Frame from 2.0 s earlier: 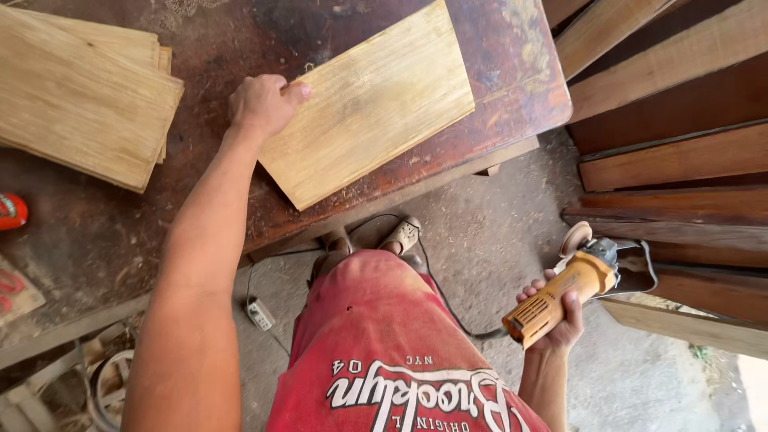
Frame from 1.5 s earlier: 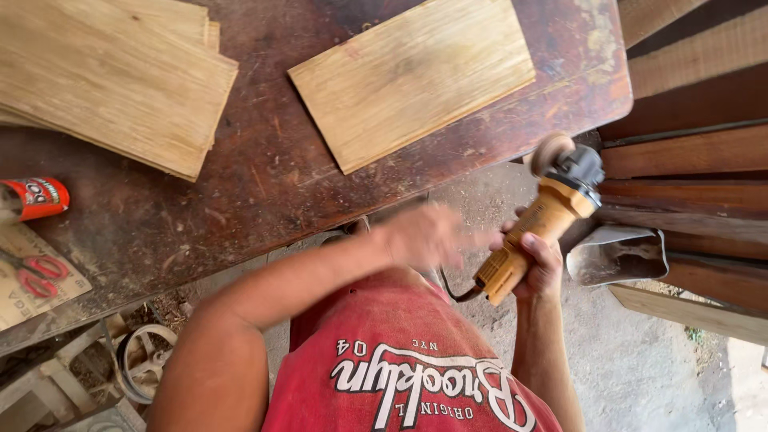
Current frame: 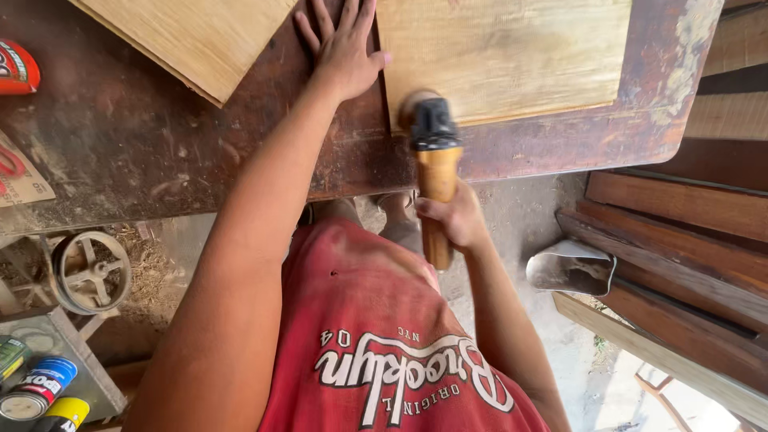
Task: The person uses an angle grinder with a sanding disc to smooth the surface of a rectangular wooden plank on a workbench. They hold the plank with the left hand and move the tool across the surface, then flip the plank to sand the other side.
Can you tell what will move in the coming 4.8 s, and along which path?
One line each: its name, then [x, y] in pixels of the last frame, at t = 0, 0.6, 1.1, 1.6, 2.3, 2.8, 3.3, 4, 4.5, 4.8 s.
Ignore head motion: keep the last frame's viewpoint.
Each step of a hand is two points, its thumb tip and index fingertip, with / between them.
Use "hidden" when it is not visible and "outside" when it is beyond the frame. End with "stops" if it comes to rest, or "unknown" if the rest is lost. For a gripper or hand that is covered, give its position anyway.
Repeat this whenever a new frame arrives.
rectangular light wooden plank: [504, 54] [503, 59] [503, 51] [511, 52] [517, 47] [516, 40] [524, 42] stops
orange and black angle grinder: [436, 174] [500, 176] [517, 163] [603, 154] [622, 152] [612, 143] [621, 142] [458, 154] [552, 146] [617, 139]
left hand: [388, 63]/outside [400, 79]/outside [413, 83]/outside [413, 81]/outside [413, 72]/outside [413, 67]/outside [415, 65]/outside [412, 51]/outside [407, 54]/outside [396, 42]/outside
right hand: [420, 209]/[427, 194] [476, 195]/[479, 190] [497, 182]/[499, 180] [588, 163]/[584, 163] [602, 165]/[596, 162] [597, 155]/[589, 153] [602, 154]/[594, 152] [450, 181]/[456, 172] [537, 161]/[534, 161] [597, 148]/[591, 148]

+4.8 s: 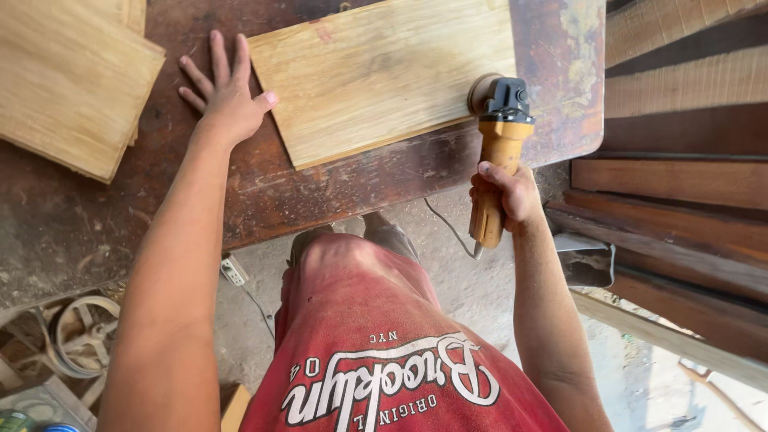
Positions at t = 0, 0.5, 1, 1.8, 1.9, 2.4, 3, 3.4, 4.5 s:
rectangular light wooden plank: [386, 76] [366, 72] [383, 100] [397, 96] [396, 97] [391, 93] [394, 85] [398, 98] [396, 108]
orange and black angle grinder: [499, 156] [415, 173] [459, 193] [426, 205] [398, 212] [509, 182] [501, 166] [504, 169] [382, 197]
left hand: [270, 97]/[237, 34] [339, 79]/outside [355, 102]/[327, 34] [318, 177]/[350, 91] [316, 179]/[349, 92] [309, 178]/[342, 93] [308, 176]/[339, 90] [308, 178]/[340, 96] [295, 130]/[274, 72]
right hand: [480, 168]/[480, 167] [407, 203]/[414, 186] [440, 218]/[445, 207] [410, 229]/[417, 219] [392, 235]/[402, 219] [487, 193]/[489, 192] [485, 173]/[482, 177] [486, 175]/[484, 180] [367, 216]/[376, 213]

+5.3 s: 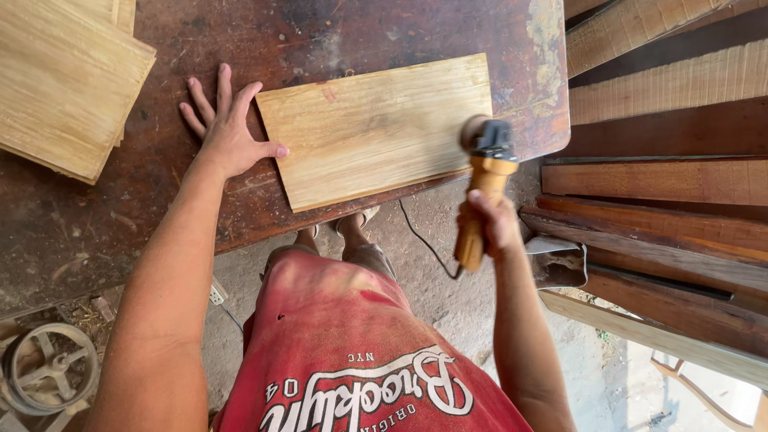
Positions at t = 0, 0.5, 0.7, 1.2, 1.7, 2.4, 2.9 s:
rectangular light wooden plank: [379, 131] [383, 134] [388, 140] [391, 137] [391, 136] [388, 136] [390, 143]
orange and black angle grinder: [486, 187] [494, 186] [467, 192] [336, 215] [449, 192] [361, 209] [475, 188]
left hand: [286, 159]/[259, 89] [285, 158]/[263, 96] [284, 149]/[269, 102] [281, 131]/[277, 101] [288, 132]/[284, 101] [290, 136]/[281, 100] [299, 160]/[276, 100]
right hand: [471, 196]/[470, 197] [478, 195]/[475, 196] [454, 204]/[452, 204] [328, 237]/[339, 230] [433, 204]/[434, 203] [350, 230]/[359, 225] [463, 197]/[463, 197]

